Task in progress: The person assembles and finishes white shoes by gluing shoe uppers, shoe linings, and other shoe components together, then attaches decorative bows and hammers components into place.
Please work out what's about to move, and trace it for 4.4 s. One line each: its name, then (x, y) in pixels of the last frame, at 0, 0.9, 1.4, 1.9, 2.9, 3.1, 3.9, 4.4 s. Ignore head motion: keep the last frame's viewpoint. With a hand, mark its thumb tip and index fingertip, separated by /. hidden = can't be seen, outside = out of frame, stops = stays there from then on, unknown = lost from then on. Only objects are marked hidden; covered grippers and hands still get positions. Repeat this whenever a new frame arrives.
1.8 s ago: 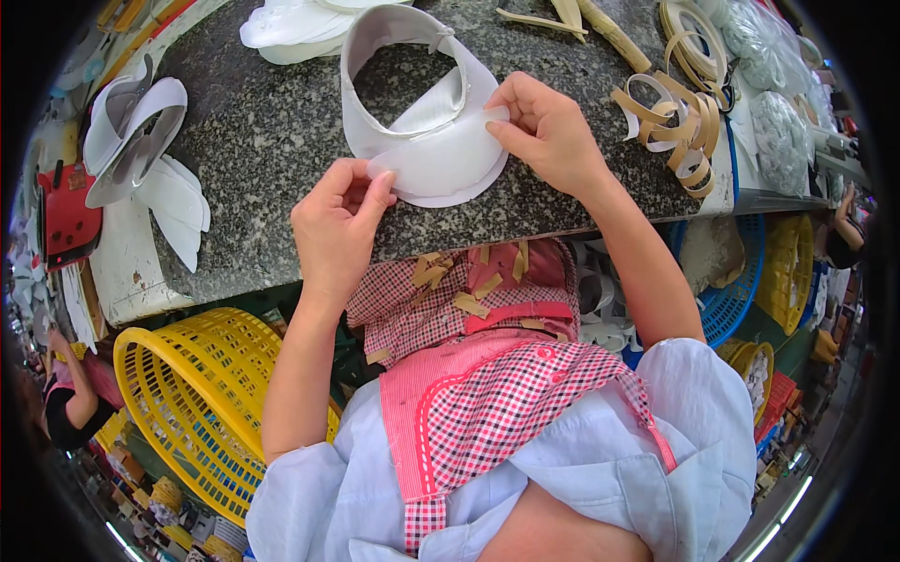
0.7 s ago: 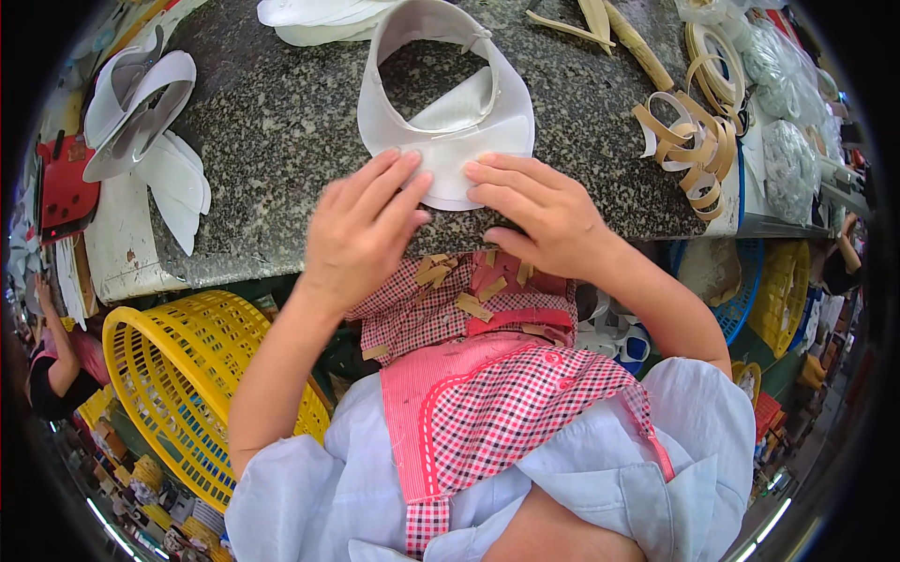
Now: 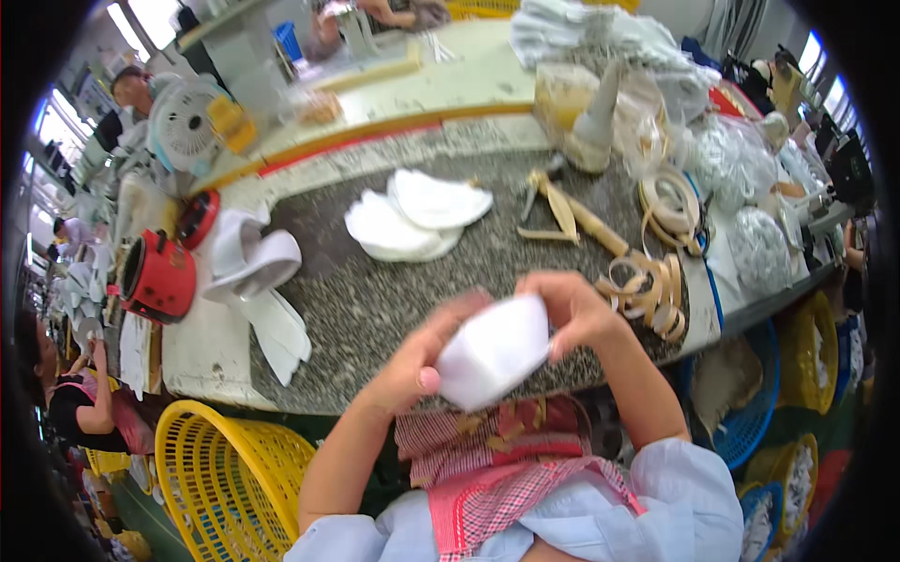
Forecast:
white shoe upper with rhinestone bow: (492, 351) (512, 397) (524, 275) (588, 277) (493, 301) (465, 304) (457, 291) (457, 291)
bunch of white shoe uppers: (253, 260) (253, 260) (253, 260) (253, 260) (253, 260) (253, 260) (253, 260) (211, 273)
long white heel lining strip: hidden hidden hidden hidden hidden hidden (283, 317) (148, 312)
left hand: (474, 398)/(479, 327) (497, 401)/(509, 389) (401, 258)/(435, 204) (476, 286)/(476, 263) (465, 336)/(465, 330) (440, 309)/(436, 304) (307, 337)/(298, 334) (106, 308)/(120, 307)
right hand: (545, 364)/(519, 313) (567, 378)/(531, 350) (487, 324)/(522, 294) (502, 278)/(492, 269) (497, 349)/(494, 330) (490, 310)/(492, 299) (344, 377)/(312, 337) (333, 376)/(298, 333)

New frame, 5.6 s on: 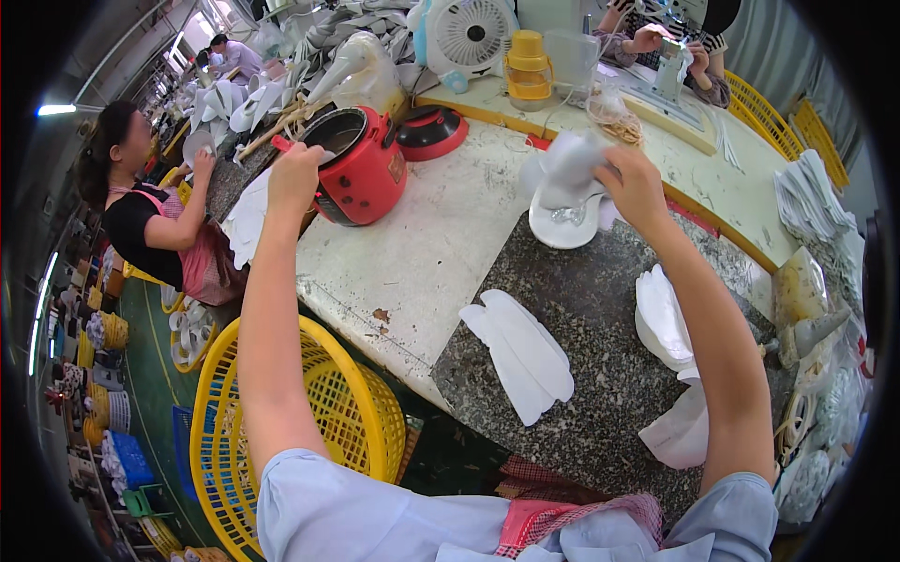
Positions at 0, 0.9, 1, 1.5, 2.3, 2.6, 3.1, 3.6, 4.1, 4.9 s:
white shoe upper with rhinestone bow: (679, 426) (679, 426) (679, 426) (679, 426) (679, 426) (679, 426) (679, 426) (678, 392) (653, 402) (644, 428)
bunch of white shoe uppers: (570, 194) (591, 199) stops
long white heel lining strip: (325, 155) (339, 143) (334, 147) (316, 142) (664, 284) (727, 413) (754, 451) (729, 451) (681, 474) hidden
left hand: (316, 158)/(320, 157) (339, 145)/(331, 143) (340, 144)/(329, 142) (291, 162)/(284, 156) (631, 325)/(628, 295) (699, 437)/(707, 398) (732, 468)/(743, 442) (665, 423)/(668, 397) (638, 433)/(640, 432) (611, 423)/(622, 406)
right hand: (597, 170)/(604, 158) (735, 297)/(734, 238) (735, 298)/(734, 239) (732, 324)/(731, 269) (714, 361)/(769, 308) (730, 408)/(762, 368) (726, 466)/(780, 446) (708, 465)/(726, 451) (682, 472)/(693, 464) (661, 454)/(671, 452)

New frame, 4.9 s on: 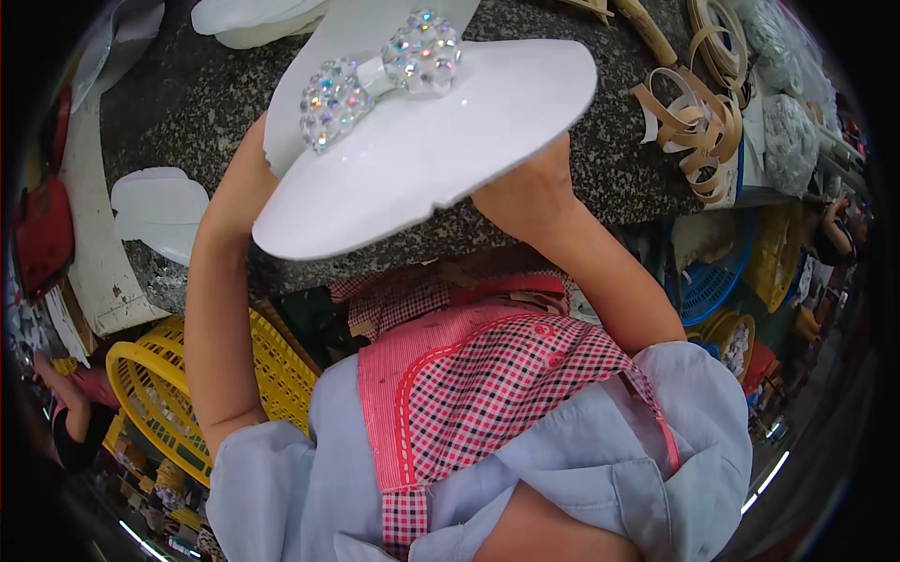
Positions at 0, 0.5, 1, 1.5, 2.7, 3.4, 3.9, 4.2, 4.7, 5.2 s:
white shoe upper with rhinestone bow: (415, 126) (407, 167) (375, 94) (424, 62) (419, 64) (398, 128) (405, 105) (398, 94) (371, 107) (322, 147)
long white heel lining strip: hidden hidden (441, 85) (436, 89) (437, 101) (428, 128) (423, 147) (416, 139) (401, 177) (370, 179)
left hand: (336, 163)/(344, 126) (331, 171)/(328, 112) (335, 154)/(376, 124) (352, 142)/(375, 128) (386, 151)/(395, 137) (336, 208)/(370, 164) (337, 189)/(379, 147) (337, 184)/(361, 142) (375, 243)/(377, 227) (374, 245)/(367, 205)
right hand: (444, 154)/(457, 141) (431, 161)/(452, 147) (453, 84)/(471, 42) (487, 84)/(485, 68) (527, 53)/(551, 61) (500, 138)/(458, 84) (476, 177)/(441, 122) (454, 189)/(430, 114) (423, 182)/(412, 140) (392, 150)/(392, 138)

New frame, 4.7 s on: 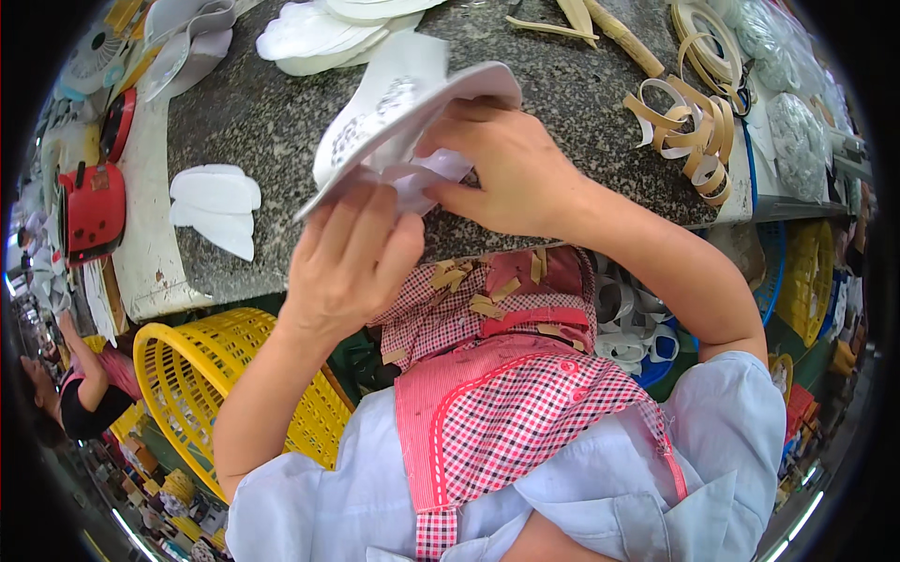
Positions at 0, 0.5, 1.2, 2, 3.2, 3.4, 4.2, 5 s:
white shoe upper with rhinestone bow: (401, 124) (357, 166) (401, 157) (402, 198) (388, 158) (372, 152) (381, 175) (339, 179)
long white heel lining strip: (422, 176) (399, 184) hidden hidden hidden hidden hidden hidden
left hand: (398, 231)/(399, 212) (401, 244)/(395, 207) (421, 235)/(424, 205) (411, 262)/(419, 229) (391, 254)/(410, 209) (386, 261)/(414, 221) (392, 224)/(386, 205) (384, 195)/(373, 197)
right hand: (442, 184)/(432, 148) (418, 161)/(417, 149) (452, 194)/(436, 175) (445, 212)/(422, 189) (449, 193)/(412, 172) (448, 205)/(418, 184) (458, 249)/(430, 226) (439, 260)/(431, 241)

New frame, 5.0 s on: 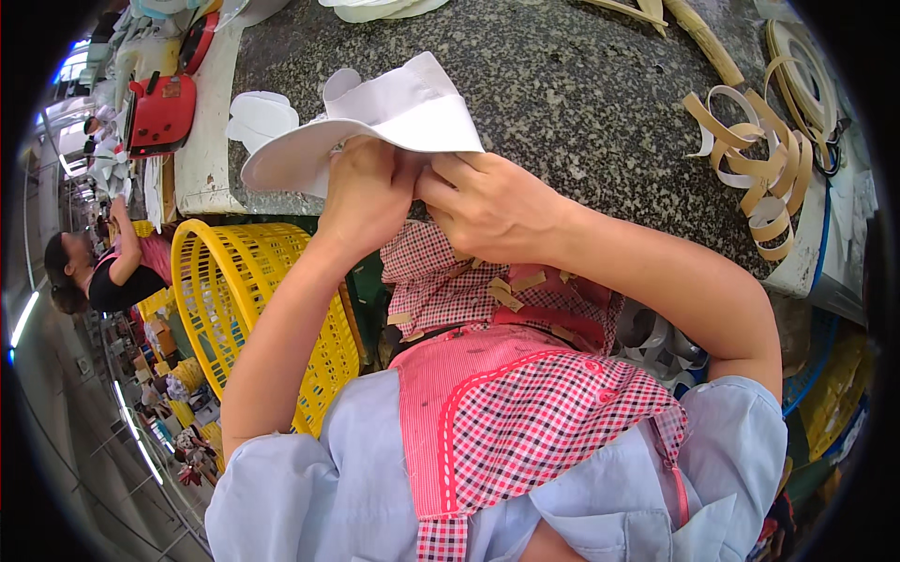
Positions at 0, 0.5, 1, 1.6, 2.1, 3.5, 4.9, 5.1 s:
white shoe upper with rhinestone bow: (373, 124) (364, 116) (358, 120) (324, 111) (322, 105) (303, 156) (340, 123) (337, 130)
left hand: (412, 147)/(407, 147) (412, 150)/(406, 152) (422, 138)/(420, 138) (377, 155)/(398, 84) (384, 128)/(404, 78) (380, 85)/(401, 101) (420, 115)/(424, 87) (417, 137)/(421, 93)
right hand: (455, 224)/(453, 204) (451, 220)/(451, 199) (451, 224)/(451, 206) (499, 24)/(463, 62) (416, 62)/(426, 91) (400, 73)/(371, 38) (425, 49)/(409, 15) (441, 47)/(411, 12)

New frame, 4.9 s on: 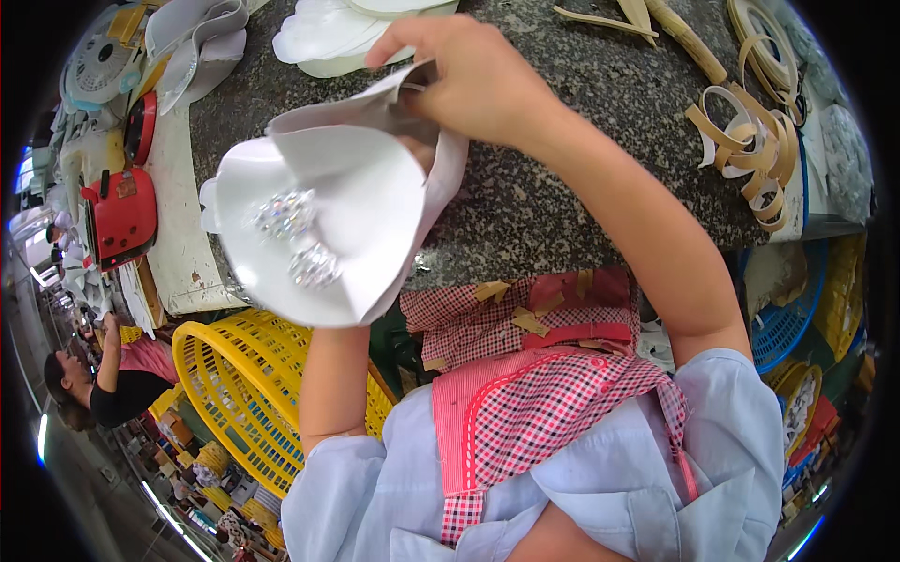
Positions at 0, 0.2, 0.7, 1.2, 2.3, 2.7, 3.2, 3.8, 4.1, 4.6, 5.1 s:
white shoe upper with rhinestone bow: (337, 204) (337, 213) (338, 203) (340, 213) (332, 221) (334, 209) (381, 84) (415, 94) (422, 98) (399, 95) (406, 85)
left hand: (423, 177)/(420, 145) (422, 199)/(415, 150) (424, 179)/(412, 121) (396, 191)/(376, 139) (361, 226)/(345, 168) (411, 208)/(405, 147) (421, 95)/(410, 79) (433, 184)/(453, 142) (438, 185)/(453, 147) (424, 188)/(443, 152) (433, 177)/(462, 140)
right hand: (408, 99)/(380, 63) (427, 96)/(384, 60) (426, 111)/(388, 77) (404, 127)/(373, 95) (406, 143)/(404, 117) (435, 162)/(423, 129) (413, 294)/(381, 282) (511, 173)/(502, 158) (503, 183)/(493, 159) (506, 178)/(485, 157) (504, 164)/(491, 145)

